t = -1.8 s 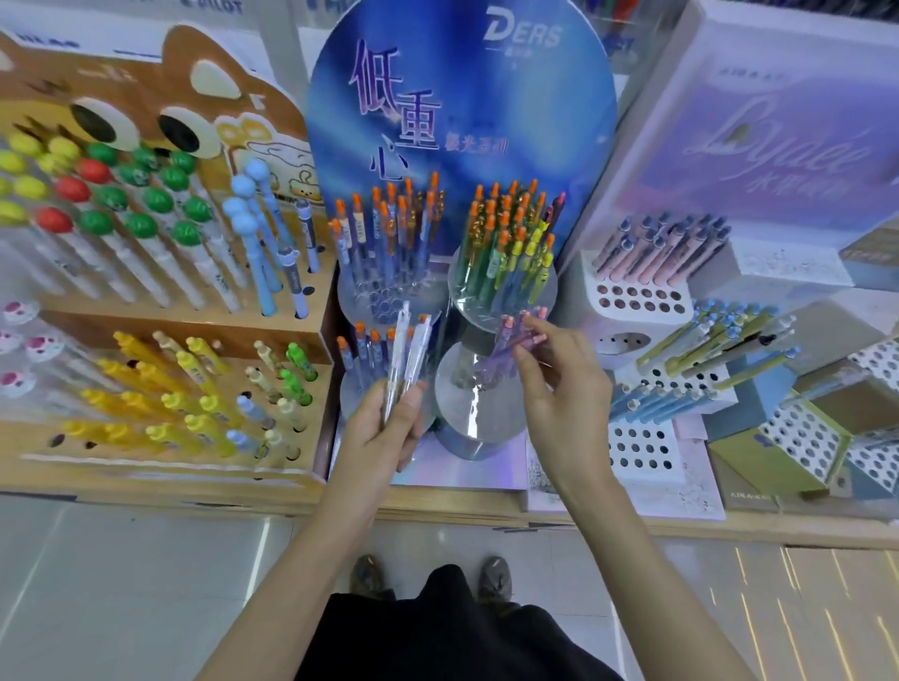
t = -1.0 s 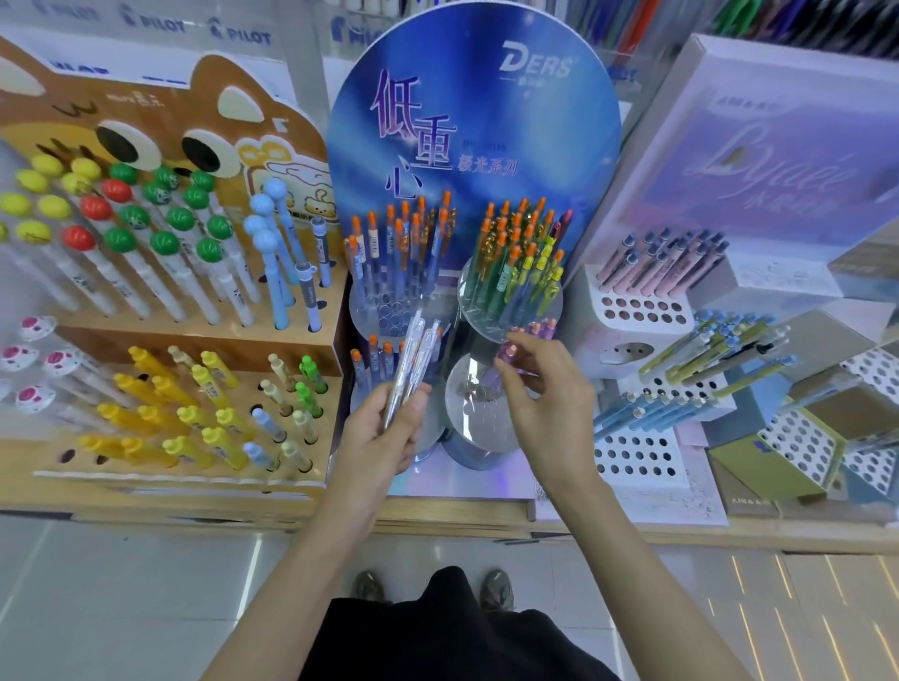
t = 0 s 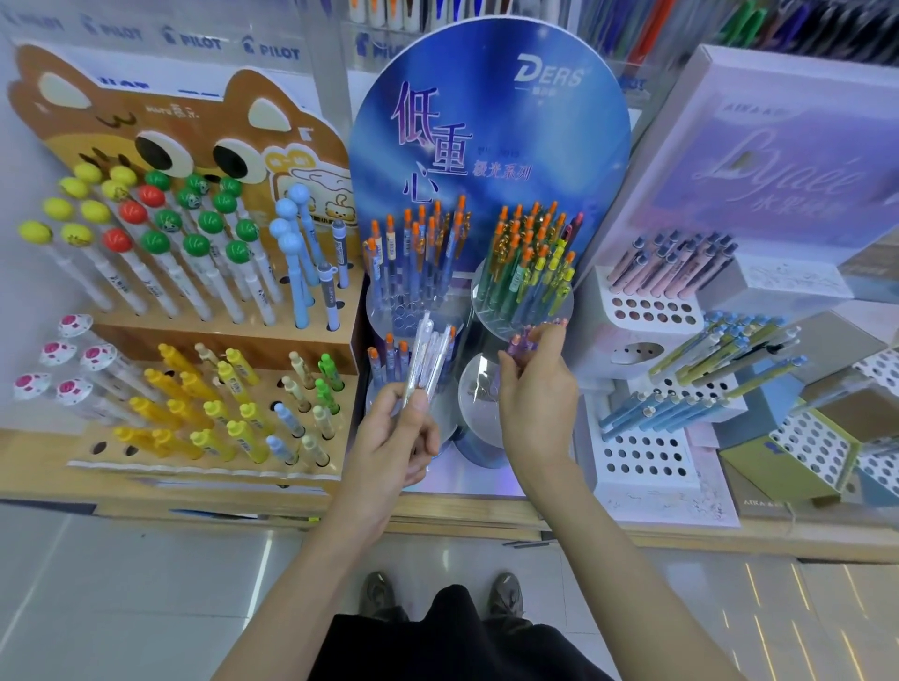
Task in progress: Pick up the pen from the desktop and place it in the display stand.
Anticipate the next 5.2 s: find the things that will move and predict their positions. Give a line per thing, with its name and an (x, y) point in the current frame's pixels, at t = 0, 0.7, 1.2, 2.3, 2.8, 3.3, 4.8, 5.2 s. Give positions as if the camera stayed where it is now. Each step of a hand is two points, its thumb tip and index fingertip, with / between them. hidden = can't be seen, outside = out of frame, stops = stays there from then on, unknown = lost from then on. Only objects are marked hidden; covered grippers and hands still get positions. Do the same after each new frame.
bunch of clear gel pens: (426, 368) (500, 371) (733, 506) (833, 389) (808, 401) (813, 399) (843, 396) (854, 388)
clear gel pen: hidden hidden hidden outside (880, 398) (849, 383) (862, 394) (887, 393)
left hand: (424, 393)/(426, 413) (476, 397)/(486, 420) (735, 487)/(721, 530) (844, 399)/(851, 398) (818, 411)/(812, 403) (815, 409)/(808, 406) (847, 399)/(829, 382) (863, 379)/(842, 369)
right hand: (508, 349)/(527, 341) (539, 352)/(538, 345) (753, 470)/(787, 511) outside (874, 394)/(868, 383) (861, 400)/(851, 376) (869, 379)/(855, 374) outside/(891, 361)

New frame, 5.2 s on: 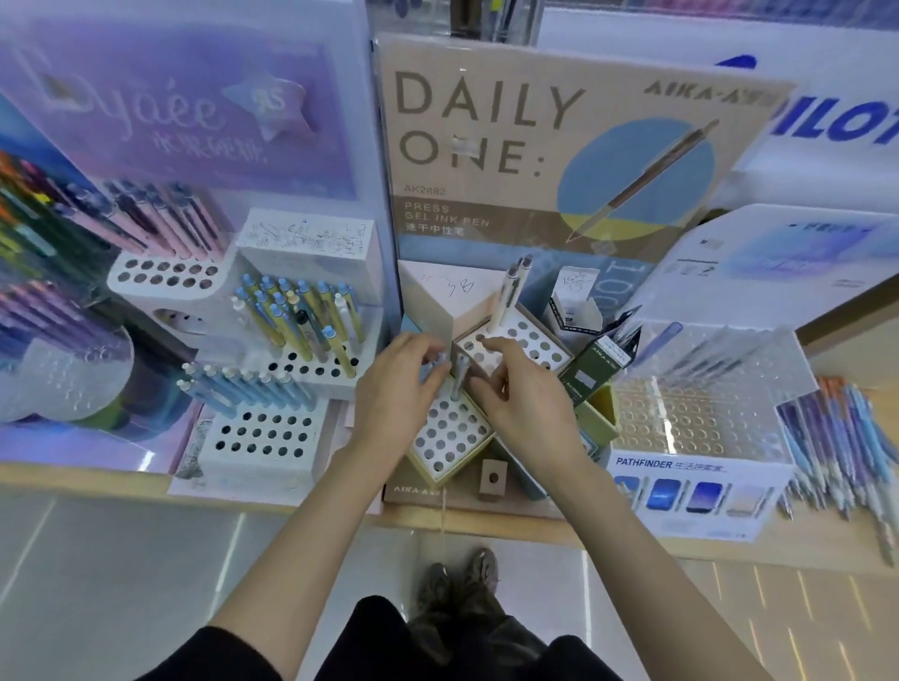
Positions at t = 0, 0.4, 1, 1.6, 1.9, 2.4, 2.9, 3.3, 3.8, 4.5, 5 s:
bunch of orange-capped pens: hidden hidden outside (896, 424) (891, 416) outside outside outside outside outside (863, 471)
light blue pen: hidden hidden hidden (853, 428) (838, 423) (864, 429) (897, 418) outside outside outside (801, 501)
clear gel pen: hidden hidden hidden hidden hidden hidden hidden hidden hidden (876, 429) (741, 438)
white pen: hidden hidden hidden hidden hidden hidden hidden hidden hidden (882, 490) (751, 494)
left hand: (444, 355)/(441, 344) (496, 386)/(490, 353) (786, 548)/(809, 542) (818, 442)/(767, 418) (807, 433)/(745, 416) (764, 416)/(772, 428) (834, 399)/(796, 379) outside/(881, 444) outside/(898, 465) outside/(890, 462) (809, 467)/(781, 465)
right hand: (468, 372)/(480, 336) (573, 422)/(575, 398) (895, 612)/outside (847, 428)/(868, 425) (834, 429)/(846, 424) (862, 426)/(855, 423) (898, 420)/(887, 406) outside/(890, 397) outside outside/(874, 438) (800, 467)/(753, 445)

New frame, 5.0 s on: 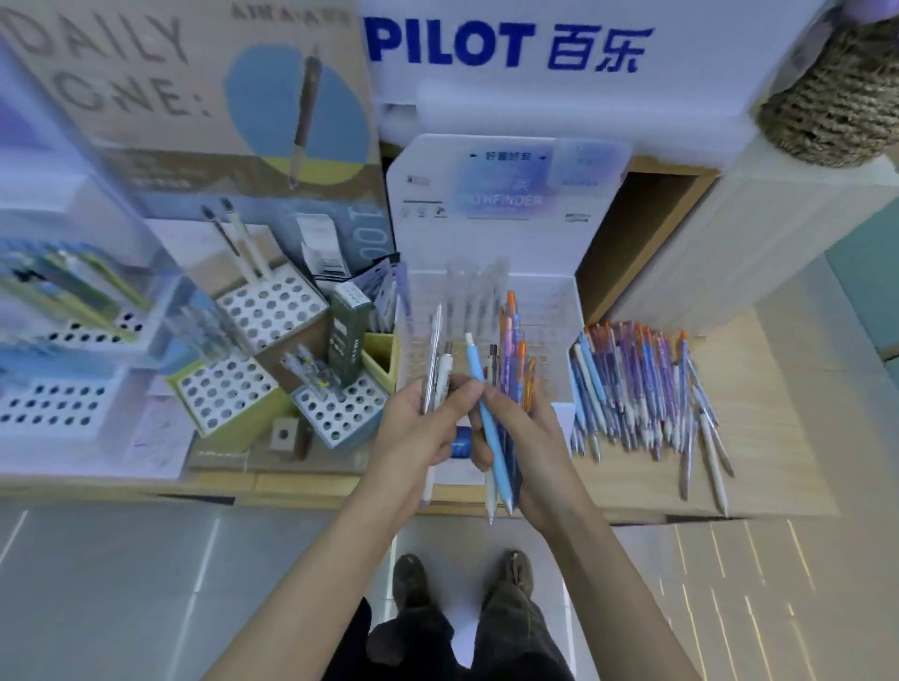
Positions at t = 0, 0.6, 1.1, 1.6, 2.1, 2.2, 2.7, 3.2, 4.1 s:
bunch of orange-capped pens: (513, 379) (325, 372) (102, 367) (10, 378) (28, 351) (32, 350) (8, 343) (19, 344) (34, 345)
light blue pen: (489, 418) (302, 411) (74, 410) outside outside outside outside outside outside
clear gel pen: (431, 362) (217, 379) outside outside outside outside outside outside outside
white pen: (438, 414) (246, 425) (7, 402) outside outside outside outside outside outside
cream pen with brown top: (492, 435) hidden hidden hidden hidden hidden (53, 398) (64, 393) (78, 394)
left hand: (483, 383)/(479, 387) (270, 379)/(268, 394) (52, 387)/(34, 396) outside outside outside outside outside outside
right hand: (478, 385)/(466, 372) (310, 400)/(309, 396) (113, 384)/(122, 392) (33, 397)/(44, 389) (56, 375)/(56, 370) (57, 373)/(61, 368) (31, 369)/(38, 365) (44, 371)/(48, 363) (58, 372)/(64, 367)

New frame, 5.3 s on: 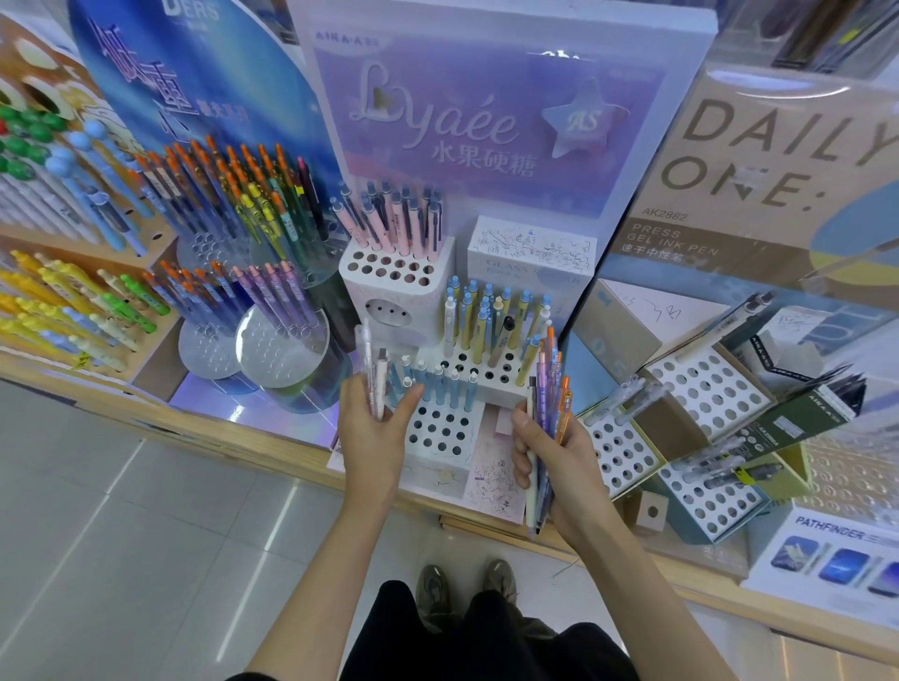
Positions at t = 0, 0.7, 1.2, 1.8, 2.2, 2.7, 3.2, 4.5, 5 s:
bunch of orange-capped pens: (551, 404) (634, 389) (784, 382) (811, 327) (764, 330) (762, 319) (828, 321) (865, 307) (826, 308)
clear gel pen: (368, 368) (524, 402) (617, 386) (610, 338) (598, 332) (586, 329) (592, 330) (608, 328) (606, 319)
white pen: (381, 386) (526, 427) (618, 405) (605, 370) (594, 364) (584, 362) (589, 367) hidden hidden
cream pen with brown top: (532, 449) (583, 405) (703, 394) (730, 338) (709, 347) (707, 346) (725, 334) (742, 344) (728, 335)
left hand: (415, 381)/(395, 378) (567, 442)/(558, 430) (635, 429)/(636, 426) (632, 360)/(646, 367) (617, 355)/(628, 365) (606, 346)/(620, 359) (615, 349)/(633, 363) (604, 343)/(624, 368) (596, 336)/(616, 359)
right hand: (515, 413)/(514, 415) (595, 378)/(560, 376) (705, 382)/(721, 413) (765, 319)/(750, 349) (726, 329)/(713, 354) (718, 327)/(723, 342) (761, 322)/(768, 333) (805, 314)/(802, 352) (781, 313)/(767, 342)

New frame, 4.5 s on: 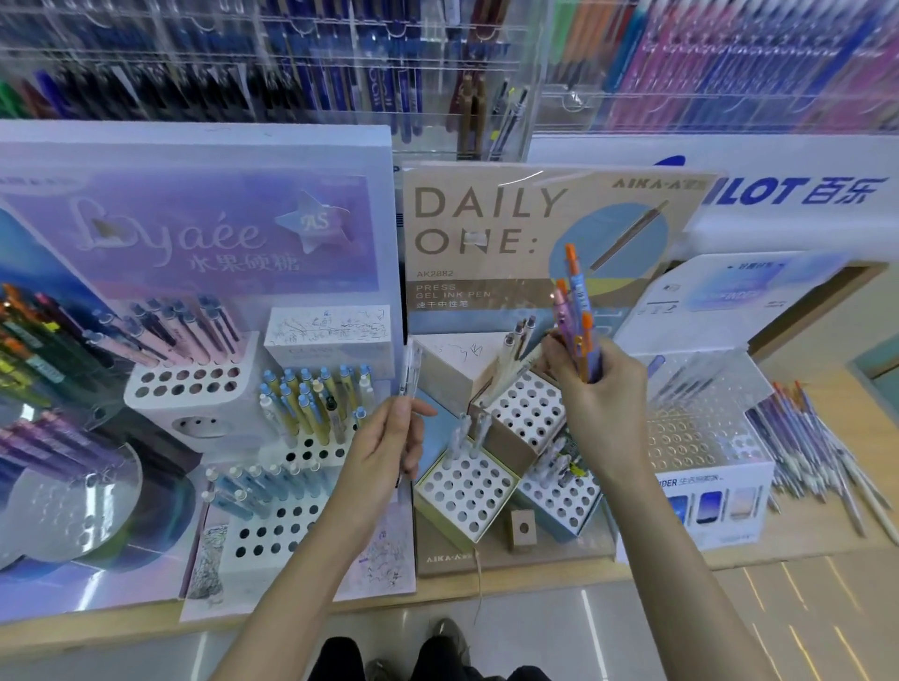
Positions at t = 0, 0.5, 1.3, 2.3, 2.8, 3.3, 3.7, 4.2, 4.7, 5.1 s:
bunch of orange-capped pens: (577, 323) (564, 325) (563, 310) (554, 315) (539, 338) (552, 339) (560, 342) (538, 316) (534, 313) (592, 333)
clear gel pen: (410, 386) (408, 378) (402, 372) (391, 376) (404, 375) (433, 354) (488, 340) (476, 332) (484, 341) (466, 327)
left hand: (408, 402)/(437, 417) (400, 398)/(430, 410) (395, 397)/(428, 407) (386, 398)/(420, 407) (398, 399)/(429, 406) (458, 374)/(460, 380) (513, 365)/(510, 353) (511, 353)/(487, 368) (510, 355)/(496, 365) (471, 353)/(481, 344)
right hand: (547, 336)/(549, 369) (536, 337)/(539, 360) (521, 335)/(523, 331) (517, 339)/(515, 340) (513, 360)/(514, 375) (517, 355)/(520, 340) (528, 365)/(517, 356) (509, 336)/(515, 341) (510, 337)/(511, 340) (573, 332)/(558, 343)

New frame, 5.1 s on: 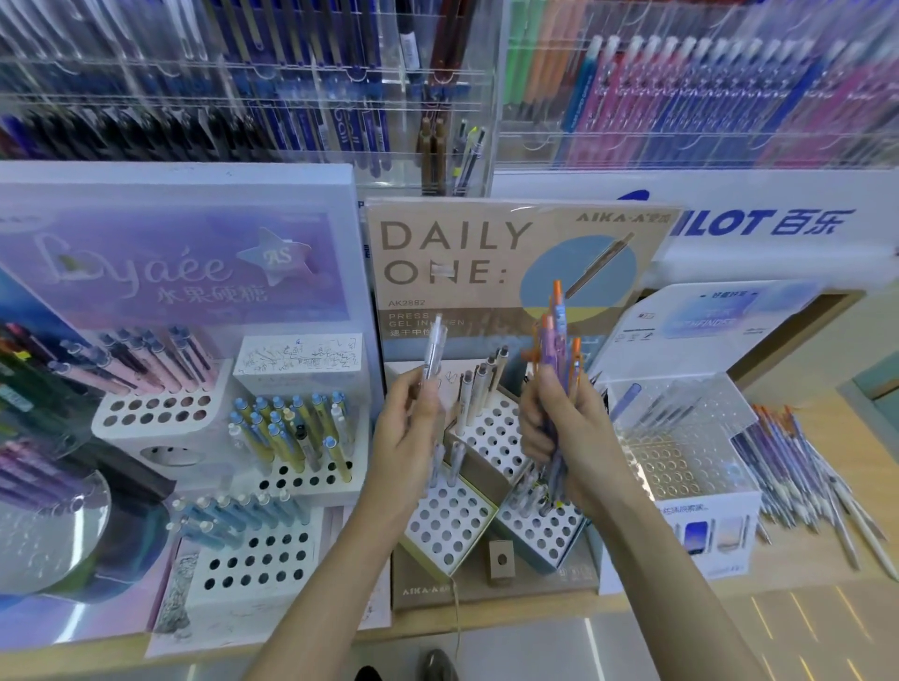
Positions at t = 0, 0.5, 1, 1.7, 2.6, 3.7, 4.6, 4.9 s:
bunch of orange-capped pens: (556, 365) (496, 440) (488, 440) (465, 451) (377, 476) outside outside outside
clear gel pen: (433, 358) (448, 464) (447, 463) (443, 483) hidden hidden hidden hidden
bunch of blue and purple pens: hidden hidden hidden hidden (362, 472) outside outside outside
left hand: (437, 384)/(449, 375) (449, 509)/(452, 496) (408, 524)/(389, 490) (417, 509)/(409, 493) (374, 504)/(391, 456) outside outside outside
right hand: (537, 365)/(524, 374) (455, 459)/(465, 467) (468, 460)/(477, 479) (456, 469)/(464, 470) (374, 460)/(347, 464) outside outside outside

